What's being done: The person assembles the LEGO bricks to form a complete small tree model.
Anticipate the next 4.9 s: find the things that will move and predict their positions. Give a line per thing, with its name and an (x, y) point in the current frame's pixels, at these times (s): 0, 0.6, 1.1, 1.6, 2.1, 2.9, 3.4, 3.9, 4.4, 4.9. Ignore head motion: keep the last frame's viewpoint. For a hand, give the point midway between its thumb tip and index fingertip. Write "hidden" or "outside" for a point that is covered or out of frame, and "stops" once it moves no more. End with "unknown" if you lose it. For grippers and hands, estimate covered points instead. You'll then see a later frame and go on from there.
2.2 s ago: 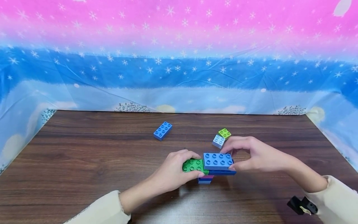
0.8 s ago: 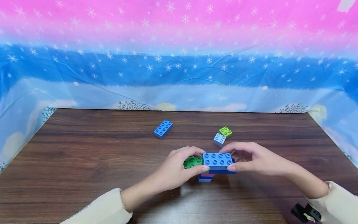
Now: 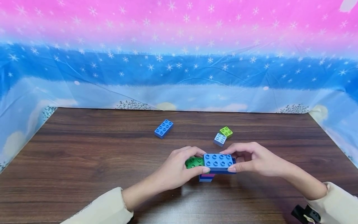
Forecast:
left hand: (204, 159) (204, 159) (204, 159) (204, 160) (204, 159) (200, 159) (195, 161) (193, 164) stops
right hand: (220, 159) (220, 159) (225, 138) (222, 134) (217, 138) (217, 139) (217, 140) (219, 140) (220, 139) (219, 144)

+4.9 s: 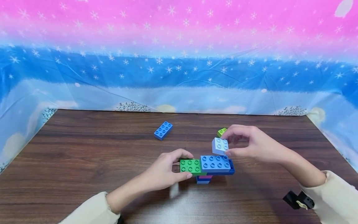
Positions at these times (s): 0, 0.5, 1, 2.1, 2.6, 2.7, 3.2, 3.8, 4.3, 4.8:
pale blue-white 2x2 brick: (220, 146) (205, 152) (195, 160) (195, 163) stops
right hand: (218, 145) (204, 151) (194, 158) (193, 161) (193, 161) (193, 161) (192, 161) (192, 161) (198, 161) (209, 161)

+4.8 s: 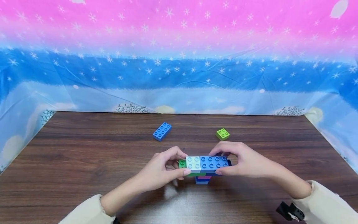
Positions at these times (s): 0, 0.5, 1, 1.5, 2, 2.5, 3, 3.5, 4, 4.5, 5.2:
blue 2x4 brick: (162, 131) (162, 131) (162, 131) (162, 130) (162, 132) (184, 134) (207, 158) (209, 160) stops
left hand: (186, 163) (186, 164) (177, 148) (159, 130) (158, 132) (174, 137) (195, 157) stops
right hand: (207, 161) (218, 161) stops

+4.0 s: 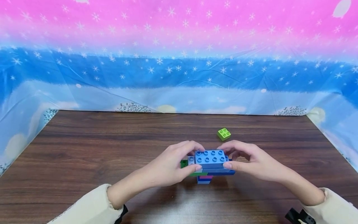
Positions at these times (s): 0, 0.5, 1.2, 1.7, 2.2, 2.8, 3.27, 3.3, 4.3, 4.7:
lime green 2x2 brick: (224, 134) (224, 134) (224, 134) (224, 134) (224, 134) (224, 134) (225, 136) (225, 137) (225, 147) (215, 154)
right hand: (217, 154) (217, 155) (217, 157) (217, 157) (217, 156) (222, 134) (222, 134) (222, 135) (222, 146) (212, 153)

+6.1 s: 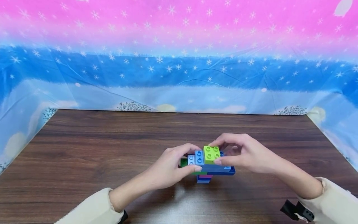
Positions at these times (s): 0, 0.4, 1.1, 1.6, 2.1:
blue 2x4 brick: (202, 162) (202, 162) (202, 162) (209, 166) hidden
right hand: (208, 153) (208, 152) (216, 158) (221, 166) unknown

